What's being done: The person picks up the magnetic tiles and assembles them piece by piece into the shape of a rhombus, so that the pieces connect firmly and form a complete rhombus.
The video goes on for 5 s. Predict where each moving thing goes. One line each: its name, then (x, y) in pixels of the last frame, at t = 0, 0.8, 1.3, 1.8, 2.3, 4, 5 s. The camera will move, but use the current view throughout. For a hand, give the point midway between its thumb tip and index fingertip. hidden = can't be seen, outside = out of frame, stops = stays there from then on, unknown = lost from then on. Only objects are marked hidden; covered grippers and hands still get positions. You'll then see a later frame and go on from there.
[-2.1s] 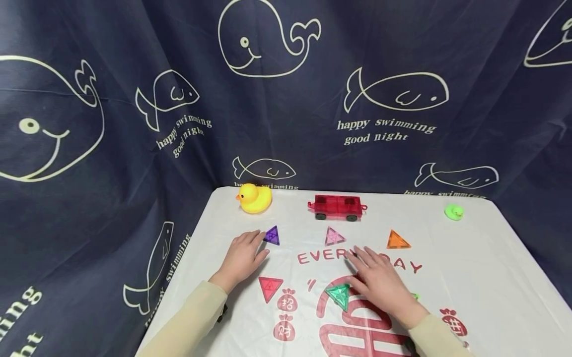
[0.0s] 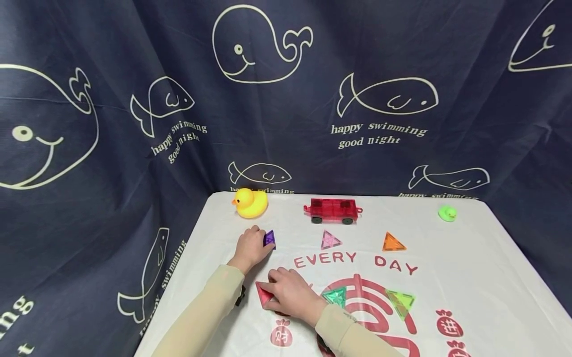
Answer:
purple triangular magnetic tile: (269, 239) (268, 240) (268, 241) (271, 243) (269, 245) (278, 249) (276, 249)
red triangular magnetic tile: (264, 294) (276, 284) (287, 272) (290, 265) (291, 262) (286, 254) (285, 254)
left hand: (274, 242) (270, 243) (269, 245) (269, 247) (272, 253) (281, 258) (280, 261)
right hand: (266, 297) (282, 285) (293, 276) (297, 268) (297, 261) (290, 256) (290, 255)

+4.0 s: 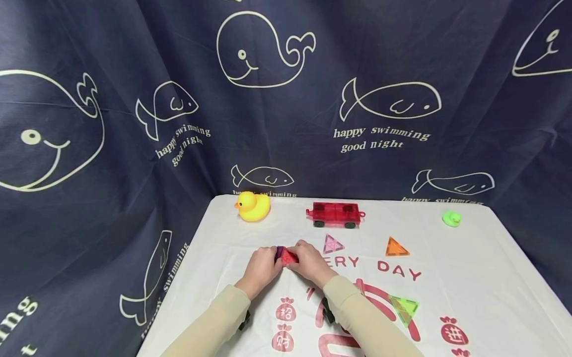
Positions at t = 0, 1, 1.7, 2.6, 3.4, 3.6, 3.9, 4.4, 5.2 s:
right hand: (292, 259) (292, 259) (294, 259) (315, 247) (335, 244) (336, 244) (339, 245) (338, 246) (338, 250)

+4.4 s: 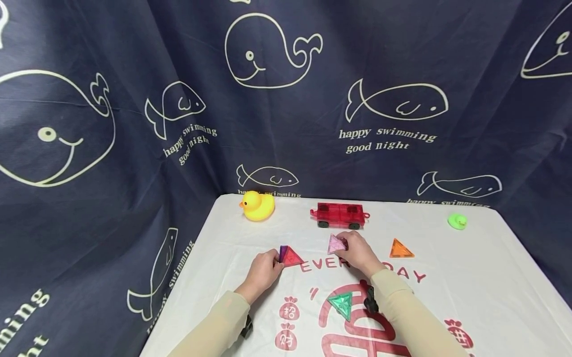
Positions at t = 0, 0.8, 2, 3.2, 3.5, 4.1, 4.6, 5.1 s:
pink triangular magnetic tile: (335, 245) (335, 245) (312, 247) (297, 249) (295, 249) stops
right hand: (342, 246) (342, 251) (321, 258) (307, 257) (305, 258) stops

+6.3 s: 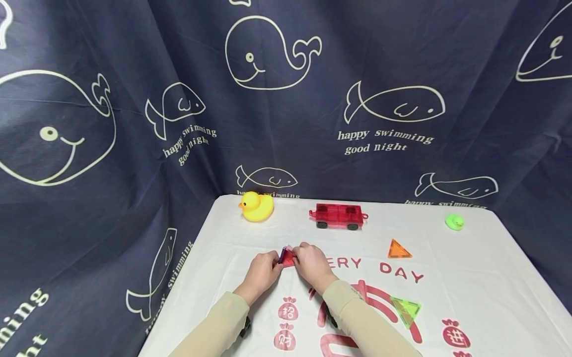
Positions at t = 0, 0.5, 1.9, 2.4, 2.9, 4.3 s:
left hand: (284, 267) (285, 266) (285, 269) (308, 283) (338, 300) (347, 307)
right hand: (300, 258) (300, 258) (319, 256) (355, 248) (392, 248) (403, 255)

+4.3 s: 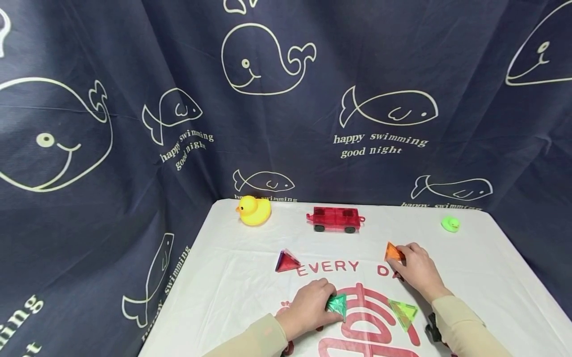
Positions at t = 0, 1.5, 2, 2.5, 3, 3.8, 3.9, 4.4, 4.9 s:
dark green triangular magnetic tile: (338, 305) (309, 284) (309, 284) (308, 282) (310, 277) (310, 275) (311, 275) (312, 275) (315, 273)
orange triangular magnetic tile: (392, 253) (360, 261) (356, 264) (355, 266) (352, 269) (347, 272) (345, 273) (338, 274) (330, 276)
left hand: (345, 310) (311, 286) (312, 285) (312, 282) (311, 279) (311, 284) (312, 284) (314, 285) (317, 283)
right hand: (399, 257) (366, 264) (361, 268) (359, 270) (355, 272) (349, 275) (348, 275) (341, 276) (330, 277)

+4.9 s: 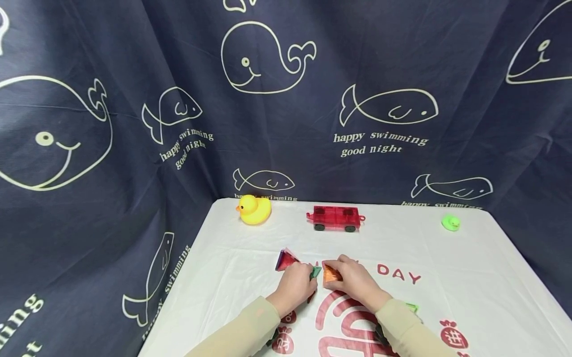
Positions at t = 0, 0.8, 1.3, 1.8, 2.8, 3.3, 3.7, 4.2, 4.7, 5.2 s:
right hand: (330, 276) (327, 277) (328, 277) (329, 278) (329, 277) (335, 275) (357, 281) (384, 298) (399, 312) (401, 312)

